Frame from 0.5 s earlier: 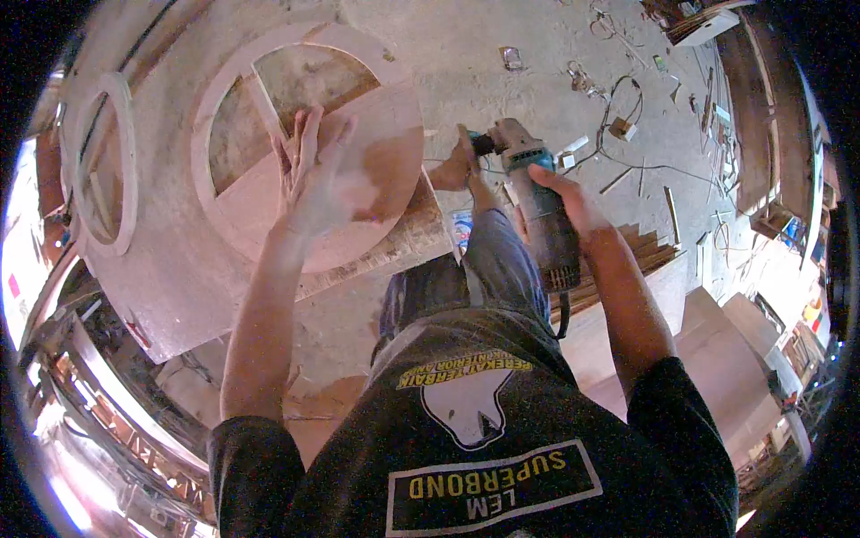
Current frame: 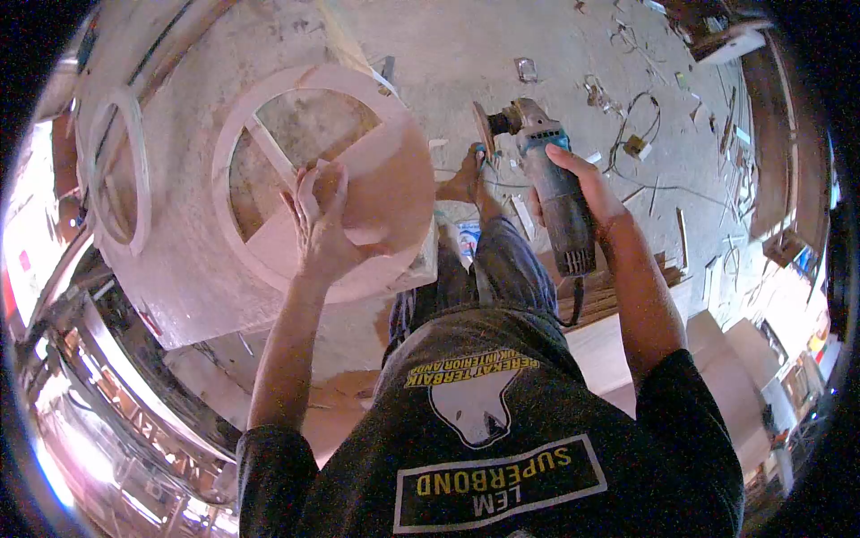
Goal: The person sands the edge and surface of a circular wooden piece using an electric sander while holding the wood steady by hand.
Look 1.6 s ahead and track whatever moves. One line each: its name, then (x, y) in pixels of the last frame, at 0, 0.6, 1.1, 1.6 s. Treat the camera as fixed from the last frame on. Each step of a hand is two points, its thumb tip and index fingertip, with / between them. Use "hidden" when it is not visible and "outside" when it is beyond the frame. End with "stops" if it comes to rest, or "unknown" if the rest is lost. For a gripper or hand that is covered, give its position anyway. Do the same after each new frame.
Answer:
teal and black angle grinder sander: (554, 182) (516, 105) (533, 162) (526, 225)
circular wooden piece with two cutouts and a solid half: (322, 182) (338, 178) (337, 181) (339, 188)
left hand: (389, 250)/(347, 166) (410, 234)/(355, 160) stops
right hand: (551, 144)/(537, 179) (485, 65)/(491, 105) (517, 122)/(515, 160) (526, 188)/(506, 214)

